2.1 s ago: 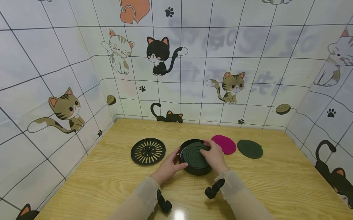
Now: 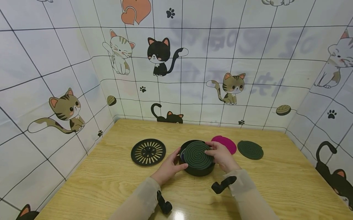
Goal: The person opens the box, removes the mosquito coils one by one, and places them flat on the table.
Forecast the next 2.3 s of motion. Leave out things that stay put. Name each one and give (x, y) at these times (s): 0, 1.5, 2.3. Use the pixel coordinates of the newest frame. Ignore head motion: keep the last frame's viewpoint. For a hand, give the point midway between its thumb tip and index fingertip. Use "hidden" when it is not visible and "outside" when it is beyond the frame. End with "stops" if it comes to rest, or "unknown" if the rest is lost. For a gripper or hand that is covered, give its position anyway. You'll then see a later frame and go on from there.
green mosquito coil: (198, 155) (198, 154) (217, 146)
right hand: (207, 147) (209, 147) (228, 142)

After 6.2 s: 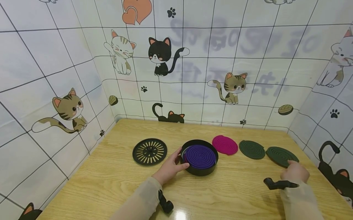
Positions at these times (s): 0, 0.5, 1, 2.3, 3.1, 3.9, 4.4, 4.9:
right hand: (289, 172) (291, 162) (265, 154) (208, 144) stops

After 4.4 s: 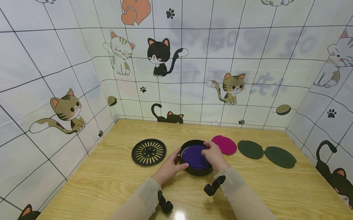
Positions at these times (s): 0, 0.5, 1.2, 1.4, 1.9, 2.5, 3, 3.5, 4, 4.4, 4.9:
purple mosquito coil: (198, 157) (196, 157) (197, 156) (197, 156) (197, 156) (197, 155) (197, 155) (198, 154) (201, 151) (211, 150) (228, 153)
right hand: (205, 148) (207, 146) (209, 144) (209, 144) (208, 148) (206, 147) (206, 147) (207, 146) (212, 145) (221, 144) (239, 148)

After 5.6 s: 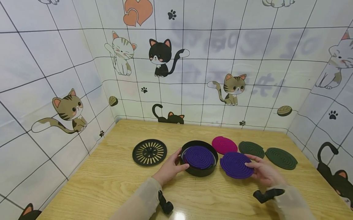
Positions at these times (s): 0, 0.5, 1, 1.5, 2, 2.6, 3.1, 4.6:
purple mosquito coil: (237, 165) (232, 169) stops
right hand: (248, 159) (241, 162) (242, 164) (245, 163) (246, 163) (244, 156) (224, 142) (205, 146)

